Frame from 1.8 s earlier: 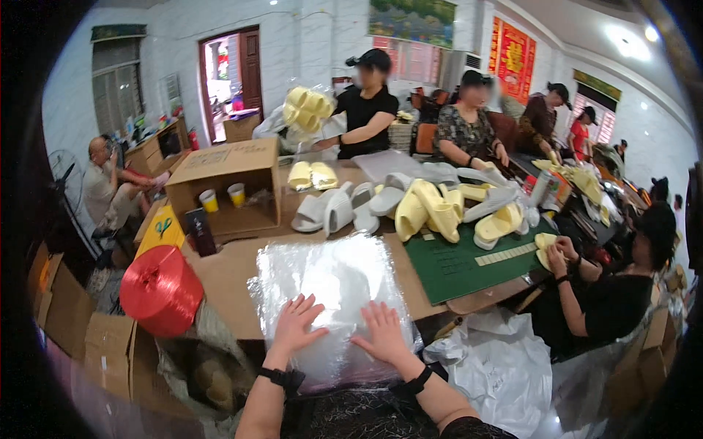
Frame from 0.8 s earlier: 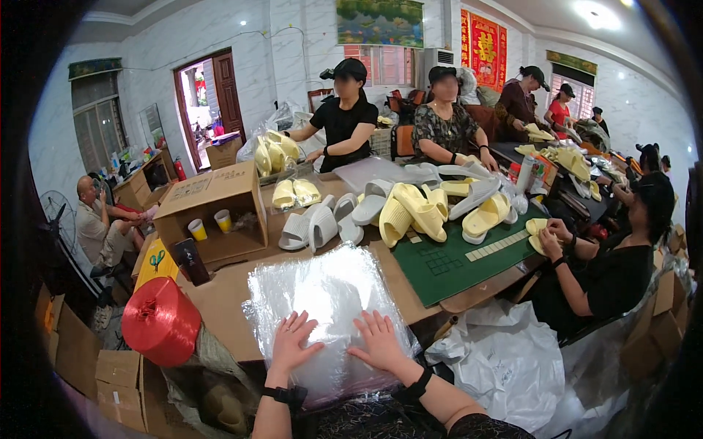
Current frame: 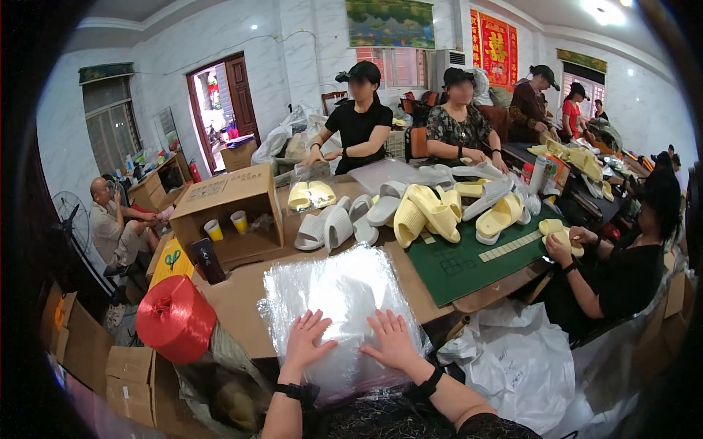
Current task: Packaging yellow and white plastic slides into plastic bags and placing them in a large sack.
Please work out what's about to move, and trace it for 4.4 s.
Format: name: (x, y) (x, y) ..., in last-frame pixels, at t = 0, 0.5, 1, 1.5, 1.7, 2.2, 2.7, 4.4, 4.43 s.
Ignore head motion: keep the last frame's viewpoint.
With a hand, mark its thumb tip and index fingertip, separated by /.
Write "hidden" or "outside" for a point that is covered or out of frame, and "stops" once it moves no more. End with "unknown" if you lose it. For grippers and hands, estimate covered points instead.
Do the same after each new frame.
pair of yellow slides: (425, 214) (425, 214) (425, 214) (425, 214) (421, 214) (356, 212) (354, 315) (369, 300) (372, 298)
right hand: (363, 348)/(371, 318) (364, 349)/(373, 319) (381, 282)/(383, 277) (431, 224)/(421, 223) (430, 224)/(421, 226) (413, 197)/(408, 202) (357, 261)/(358, 257) (378, 300)/(387, 296) (383, 297)/(391, 294)

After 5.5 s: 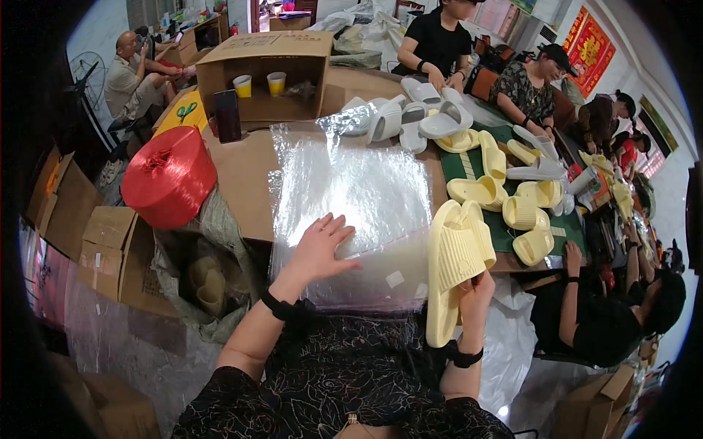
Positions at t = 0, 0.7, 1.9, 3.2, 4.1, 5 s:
pair of yellow slides: (458, 261) (444, 265) (396, 276) (371, 205) stops
clear plastic bag: (349, 192) (348, 190) (349, 194) (363, 209) stops
left hand: (354, 257)/(351, 230) (341, 233)/(346, 227) (356, 242)/(366, 227) (300, 256)/(316, 233) (291, 263)/(304, 247) (301, 240)/(292, 249)
right hand: (460, 267)/(464, 261) (448, 271)/(456, 266) (406, 281)/(413, 271) (384, 289)/(383, 266) (440, 268)/(436, 251) (419, 244)/(421, 255)

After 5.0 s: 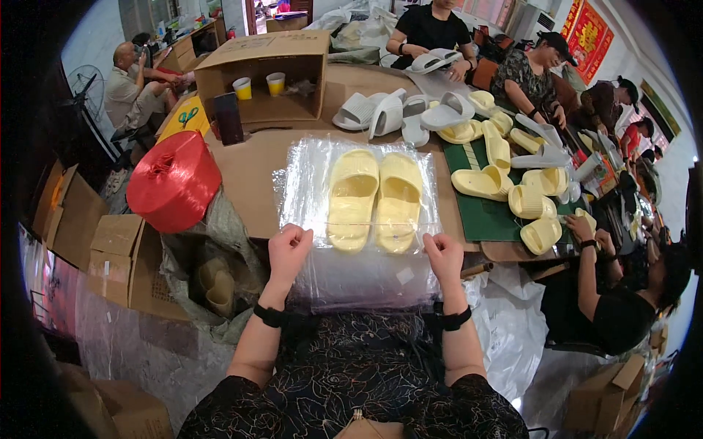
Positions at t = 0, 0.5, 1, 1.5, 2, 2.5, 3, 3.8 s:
pair of yellow slides: (375, 201) (375, 201) (375, 201) (381, 194) (386, 182) (371, 176) (191, 300) hidden
clear plastic bag: (368, 200) (372, 195) (375, 194) (376, 191) (387, 177) (403, 164) (194, 299) hidden
left hand: (308, 237)/(299, 246) (354, 242)/(359, 223) (354, 241)/(359, 222) (353, 234)/(334, 216) (355, 221)/(344, 201) (374, 242)/(368, 210) (158, 321)/(164, 306) (225, 243)/(224, 237)
right hand: (425, 237)/(428, 248) (425, 238)/(431, 245) (402, 231)/(423, 220) (399, 232)/(418, 215) (407, 228)/(428, 212) (408, 232)/(415, 220) (391, 254)/(402, 221) (396, 257)/(408, 232)

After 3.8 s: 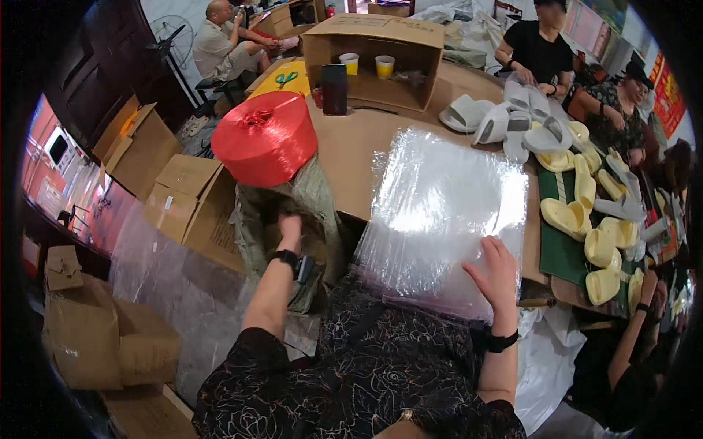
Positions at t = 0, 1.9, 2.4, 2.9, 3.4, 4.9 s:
pair of yellow slides: (602, 266) (594, 255) (529, 213) (471, 213) (470, 208) (514, 288)
clear plastic bag: (445, 219) (445, 219) (445, 219) (445, 219) (445, 219) (446, 204)
left hand: (301, 206)/(302, 200) (442, 236)/(447, 217) (444, 235)/(448, 215) (438, 233)/(445, 210) (439, 241)/(444, 209) (443, 237)/(452, 221)
right hand: (474, 268)/(493, 247) (598, 253)/(601, 250) (553, 212)/(545, 197) (469, 218)/(486, 207) (468, 202)/(479, 212) (510, 298)/(519, 290)

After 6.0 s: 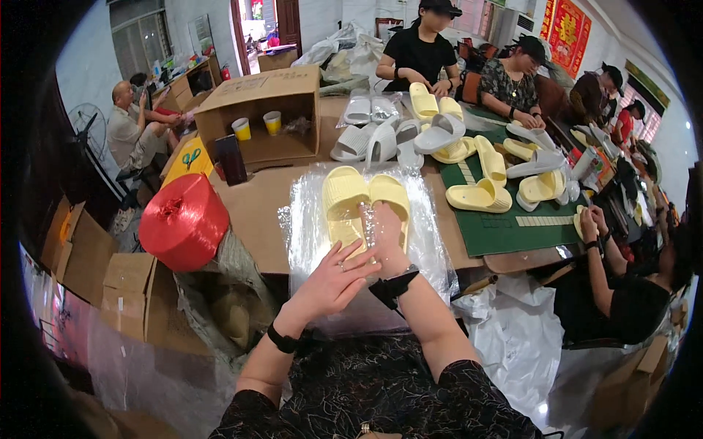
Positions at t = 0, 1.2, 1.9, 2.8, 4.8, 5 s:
clear plastic bag: (362, 230) (370, 230) (364, 218) stops
left hand: (359, 280)/(379, 267) (312, 290)/(313, 289) (317, 255)/(309, 239) (368, 265)/(367, 241) (373, 263)/(371, 239) (373, 263)/(371, 239)
right hand: (361, 210)/(372, 215) (437, 273)/(435, 270) (431, 235)/(434, 237) (395, 249)/(401, 236) (401, 243)/(407, 231) (402, 243)/(407, 232)

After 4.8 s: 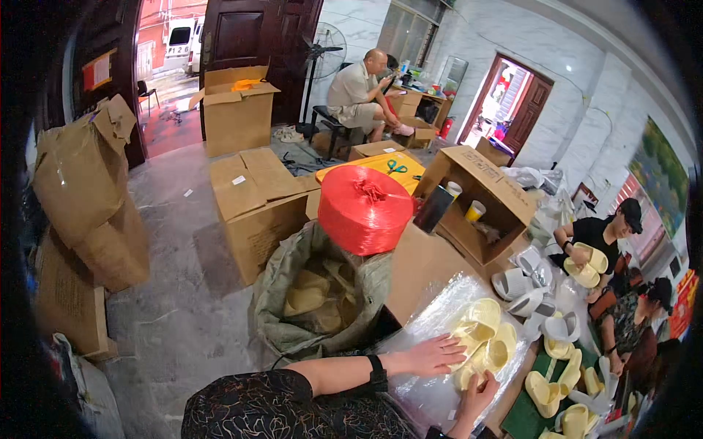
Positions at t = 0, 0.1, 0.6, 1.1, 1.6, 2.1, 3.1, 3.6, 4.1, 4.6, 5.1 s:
pair of yellow slides: (483, 340) (483, 340) (483, 340) (483, 340) (483, 340) (483, 340) (483, 340) (483, 340) (475, 344) (483, 342) (499, 344)
clear plastic bag: (479, 337) (479, 338) (479, 338) (481, 341) (484, 344) (481, 341) (482, 342) (479, 343) (474, 341) (484, 340) (500, 341)
left hand: (449, 373)/(465, 357) (449, 373)/(465, 356) (449, 371)/(465, 356) (449, 373)/(465, 359) (439, 365)/(455, 353) (437, 362)/(452, 351) (437, 362)/(454, 352) (434, 352)/(446, 335) (432, 342)/(431, 315) (459, 348)/(452, 344) (457, 356)/(463, 358)

